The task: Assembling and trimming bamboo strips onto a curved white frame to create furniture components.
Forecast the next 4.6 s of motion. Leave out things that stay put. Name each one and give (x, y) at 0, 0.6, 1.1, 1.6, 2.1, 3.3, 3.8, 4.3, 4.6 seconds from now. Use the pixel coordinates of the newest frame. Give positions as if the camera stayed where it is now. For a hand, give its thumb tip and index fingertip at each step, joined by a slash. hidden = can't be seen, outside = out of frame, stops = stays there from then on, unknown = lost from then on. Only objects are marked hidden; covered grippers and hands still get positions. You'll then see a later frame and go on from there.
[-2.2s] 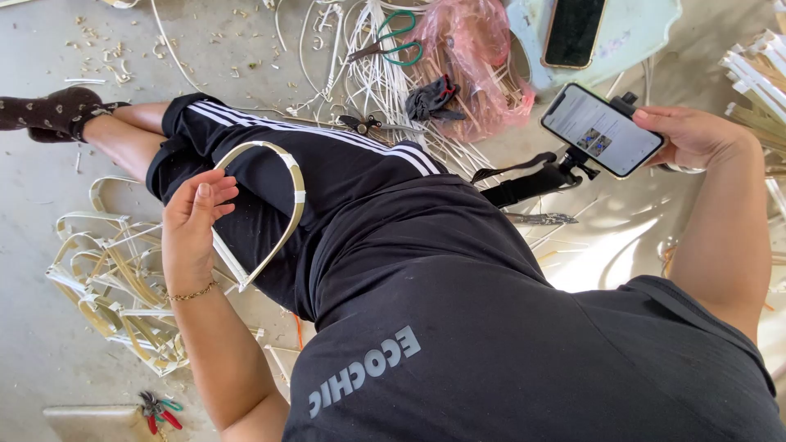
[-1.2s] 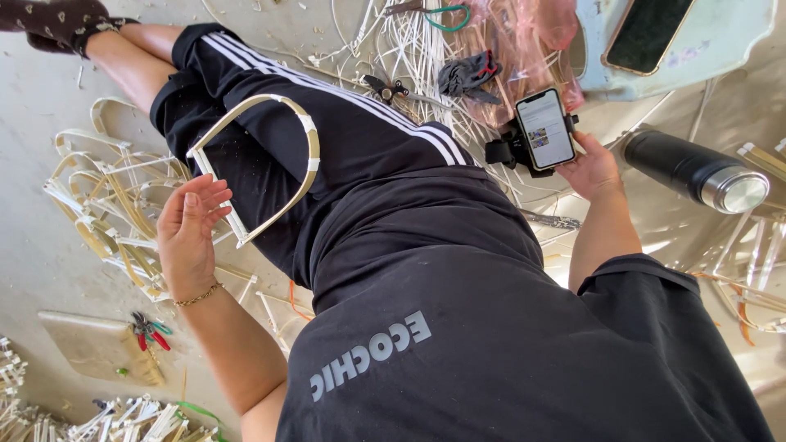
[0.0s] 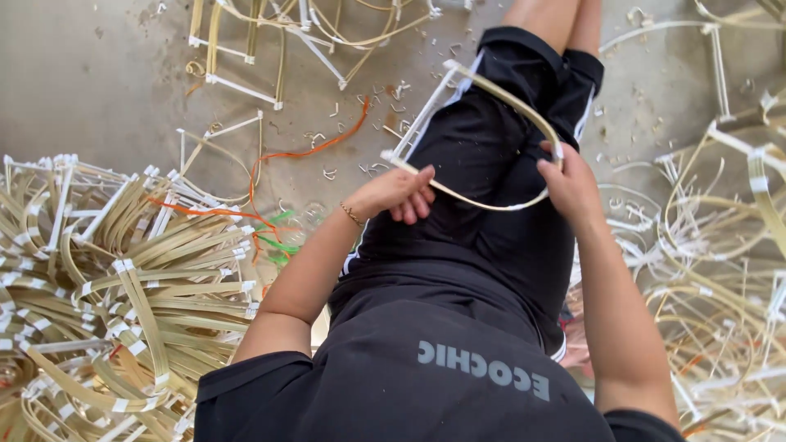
D-shaped bamboo frame with white crossbar: (479, 135) (464, 145) (463, 165) (556, 183) (562, 277) (494, 256) (493, 210) (471, 224) (469, 231)
left hand: (432, 175)/(425, 205) (429, 99)/(444, 103) (435, 106)/(452, 110) (481, 158)/(490, 103) (493, 211)/(517, 188) (545, 212)/(575, 172) (552, 198)/(592, 179) (551, 274)/(546, 256) (545, 290)/(546, 271)
right hand: (541, 164)/(548, 144) (423, 269)/(429, 255) (413, 278)/(412, 263) (566, 206)/(562, 192) (577, 216)/(566, 202) (566, 205)/(560, 196) (596, 208)/(572, 229) (581, 270)/(562, 293) (555, 296)/(548, 320)

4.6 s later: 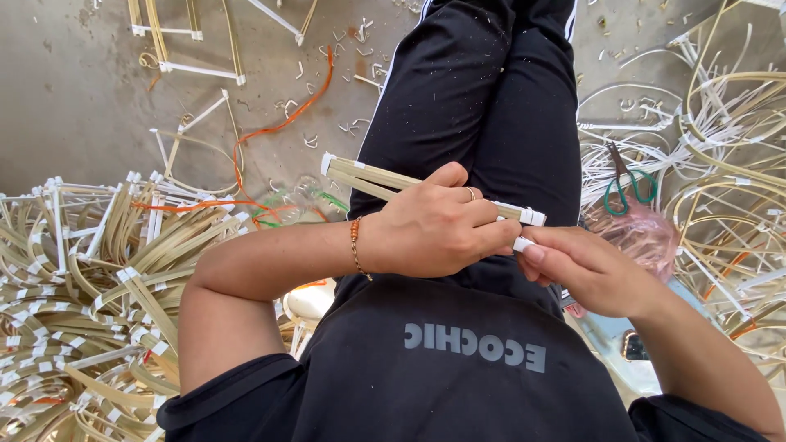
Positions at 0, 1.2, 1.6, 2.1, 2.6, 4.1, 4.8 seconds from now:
D-shaped bamboo frame with white crossbar: (424, 196) (407, 130) (288, 115) (334, 159) (351, 184) (389, 261) (395, 239)
dark gray work glove with red cuff: hidden (577, 214) (620, 232) (635, 247) stops
red-handled pruning shears: hidden hidden (542, 155) (546, 170) (585, 199) (508, 205) (503, 183)
left hand: (507, 254)/(506, 232) (417, 13)/outside (393, 47)/(408, 57) (419, 102)/(431, 110) (428, 120)/(444, 115) (448, 169)/(467, 164) (457, 167)/(474, 157)
right hand: (530, 249)/(528, 273) (565, 231)/(597, 212) (639, 251)/(662, 250) (542, 210)/(552, 208) (622, 199)/(623, 184) (511, 268)/(512, 185) (515, 214)/(522, 180)

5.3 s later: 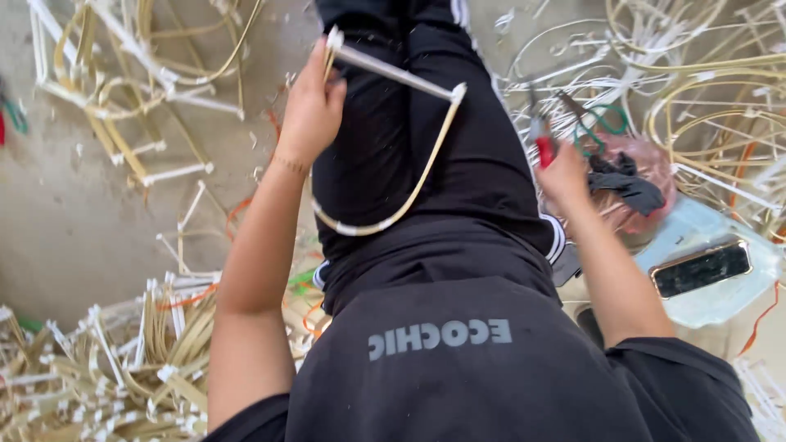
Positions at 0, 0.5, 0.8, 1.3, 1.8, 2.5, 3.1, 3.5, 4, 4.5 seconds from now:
D-shaped bamboo frame with white crossbar: (383, 129) (403, 108) (385, 81) (419, 53) (406, 54) (381, 48) (373, 53) (372, 60) (372, 66) (383, 61)
dark gray work glove with red cuff: (626, 182) (620, 176) (634, 103) (360, 44) outside (381, 8) (393, 57) (353, 33) (345, 13) (354, 19)
left hand: (335, 69)/(319, 26) (337, 166)/(330, 138) (355, 159)/(368, 136) (366, 159)/(371, 121) (366, 157)/(377, 128) (365, 159)/(380, 136) (364, 160)/(376, 138) (360, 163)/(368, 131) stops
right hand: (538, 164)/(560, 141) (635, 195)/(666, 162) (637, 110)/(636, 105) (376, 19)/(410, 31) outside (403, 8)/(420, 20) (380, 40)/(387, 21) (371, 25)/(392, 30) (344, 16)/(361, 14) (352, 3)/(385, 5)

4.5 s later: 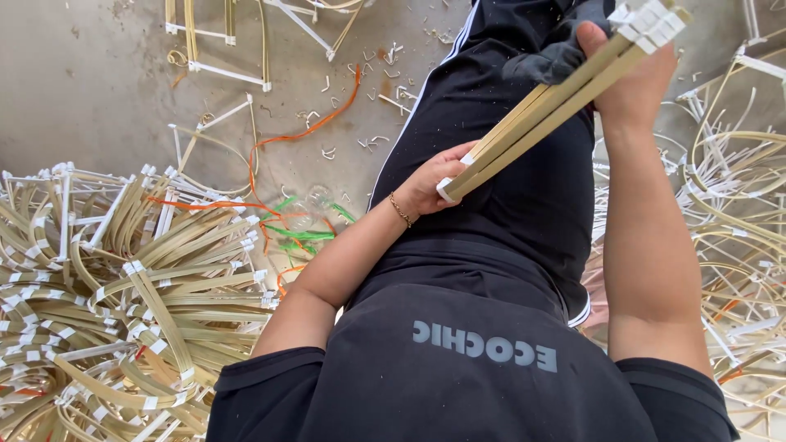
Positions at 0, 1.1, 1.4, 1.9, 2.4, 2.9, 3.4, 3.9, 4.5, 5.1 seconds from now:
D-shaped bamboo frame with white crossbar: (553, 98) (556, 41) (604, 119) (492, 64) (587, 97) (590, 76) (577, 71) (586, 88) (573, 75) (491, 98)
dark gray work glove with red cuff: (559, 52) (486, 134) (508, 147) (526, 154) (506, 97) (531, 70) (524, 90) (543, 75) (558, 55) (514, 119)
left hand: (471, 169)/(494, 141) (441, 155)/(424, 110) (473, 176)/(486, 141) (461, 156)/(473, 121) (472, 171)/(487, 126) (472, 168)/(493, 131) (472, 174)/(496, 144) (475, 177)/(495, 149) (471, 172)/(493, 147) (469, 176)/(487, 153)
right hand: (572, 39)/(586, 56) (512, 117)/(503, 116) (507, 130)/(516, 107) (553, 138)/(552, 131) (519, 90)/(533, 90) (536, 70)/(564, 84) (527, 94)/(542, 88) (536, 86)/(561, 88) (574, 44)/(583, 47) (517, 112)/(530, 102)

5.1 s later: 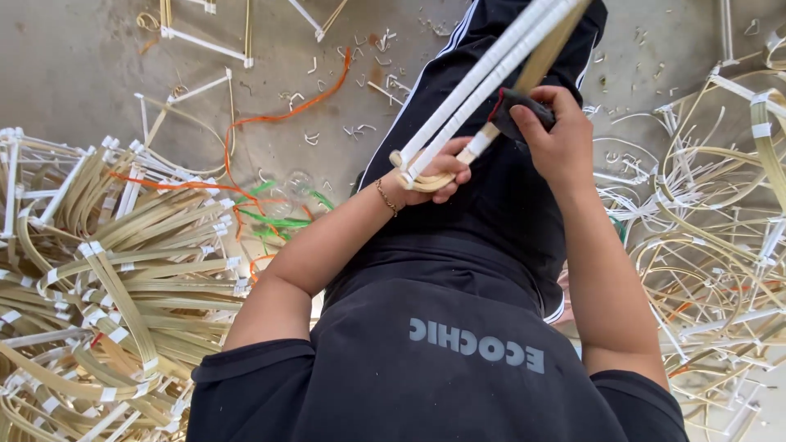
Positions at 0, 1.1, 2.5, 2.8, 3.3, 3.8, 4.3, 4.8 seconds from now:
D-shaped bamboo frame with white crossbar: (491, 92) (525, 103) (484, 150) (435, 137) (522, 97) (624, 195) (631, 167) outside
dark gray work glove with red cuff: (518, 115) (480, 123) (489, 113) (623, 163) (603, 227) (588, 272) stops
left hand: (464, 170)/(482, 147) (462, 163)/(475, 135) (461, 153)/(476, 128) (442, 151)/(456, 136) (509, 109)/(497, 93) (498, 198)/(499, 166) (497, 162)/(510, 137) (410, 70)/(394, 37)
right hand: (518, 109)/(531, 99) (474, 119)/(489, 125) (481, 106)/(497, 119) (653, 148)/(633, 161) (587, 241)/(625, 217) (614, 181)/(603, 170) (635, 184)/(630, 169) (636, 191)/(639, 185)

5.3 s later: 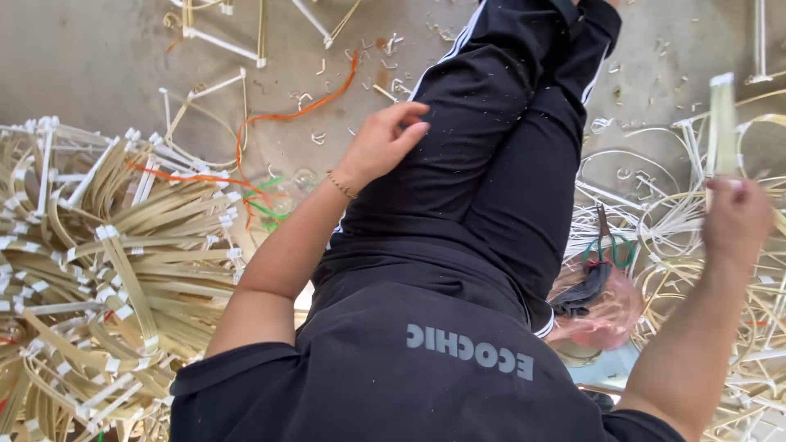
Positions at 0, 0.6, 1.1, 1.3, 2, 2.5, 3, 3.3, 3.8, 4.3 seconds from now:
dark gray work glove with red cuff: (581, 290) (581, 290) (581, 290) (581, 290) (581, 290) (611, 280) (638, 198) (757, 145) (674, 164) (510, 113)
D-shaped bamboo frame with white crossbar: (725, 141) (547, 142) (588, 132) (645, 183) (628, 227) (530, 113) (524, 87) (515, 74) (550, 73) (565, 73)
left hand: (422, 125)/(419, 106) (470, 113)/(491, 92) (465, 132)/(473, 92) (509, 205)/(525, 155) (493, 186)/(509, 202) (491, 168)/(506, 166) (476, 148)/(497, 139) (475, 127)/(495, 118) (462, 125)/(479, 137) (482, 144)/(500, 121)
right hand: (724, 193)/(714, 193) (540, 264)/(520, 226) (592, 195)/(610, 169) (613, 196)/(610, 177) (597, 179)/(604, 159) (635, 274)/(641, 275) (630, 221)/(636, 214) (752, 158)/(727, 153) (743, 133)/(682, 116) (524, 142)/(507, 113)

